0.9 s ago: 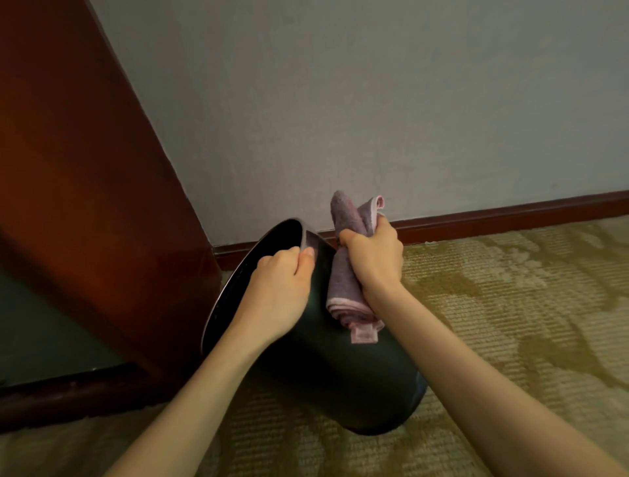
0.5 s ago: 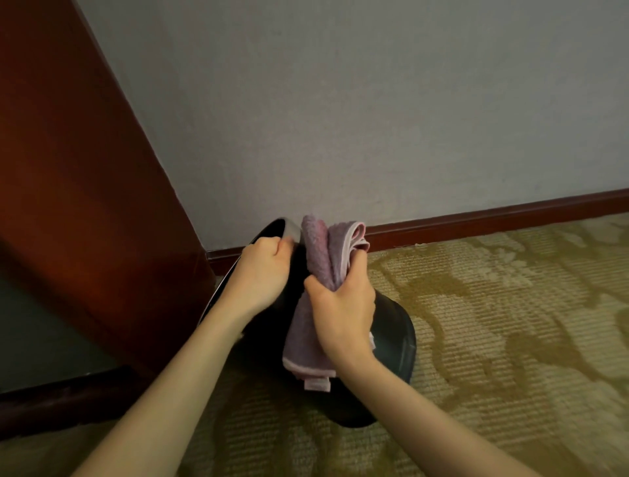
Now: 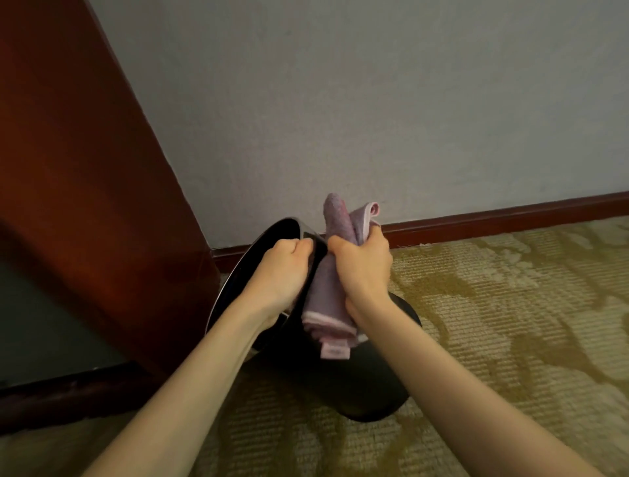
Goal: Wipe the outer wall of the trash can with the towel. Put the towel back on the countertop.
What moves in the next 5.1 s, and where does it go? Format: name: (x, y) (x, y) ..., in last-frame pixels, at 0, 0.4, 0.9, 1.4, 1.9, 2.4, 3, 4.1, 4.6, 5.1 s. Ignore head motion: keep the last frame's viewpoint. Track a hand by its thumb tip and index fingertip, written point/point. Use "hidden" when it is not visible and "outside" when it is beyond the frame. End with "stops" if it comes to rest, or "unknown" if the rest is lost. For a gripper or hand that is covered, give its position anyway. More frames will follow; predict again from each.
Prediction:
black trash can with silver rim: (313, 329) (318, 320) (298, 313) (281, 315) (285, 332) (311, 329) (338, 325) (381, 343) stops
purple folded towel: (340, 275) (327, 282) (338, 298) (371, 301) (366, 281) (325, 271) (421, 295) (411, 246) (390, 31) hidden
left hand: (308, 237)/(316, 262) (314, 230)/(327, 253) (279, 213)/(285, 225) (238, 227)/(248, 248) (216, 247)/(231, 273) (278, 236)/(292, 258) (386, 244)/(378, 263) (379, 200)/(377, 193) outside unknown
right hand: (328, 237)/(346, 227) (315, 256)/(337, 231) (327, 283)/(344, 261) (362, 285)/(379, 273) (355, 263)/(370, 256) (313, 244)/(318, 228) (418, 273)/(420, 266) (404, 228)/(392, 220) (388, 47)/(386, 35) unknown

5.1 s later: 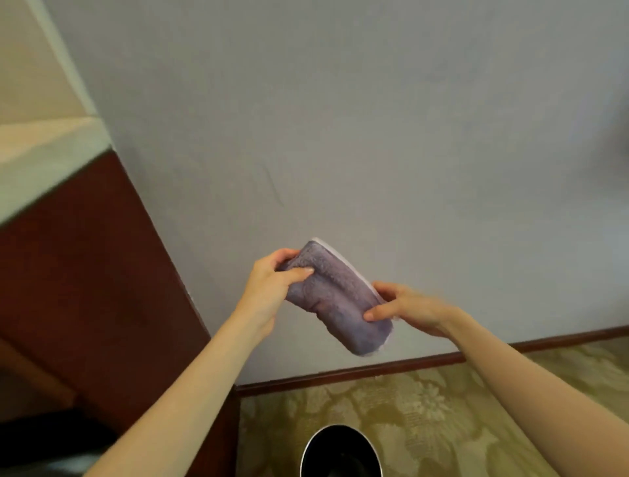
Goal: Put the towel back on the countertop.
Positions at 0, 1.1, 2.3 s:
purple folded towel: (338, 297) (11, 118) (13, 121)
left hand: (310, 273)/(311, 259) outside outside
right hand: (363, 320)/(359, 305) (83, 71)/(73, 68) (53, 113)/(69, 89)

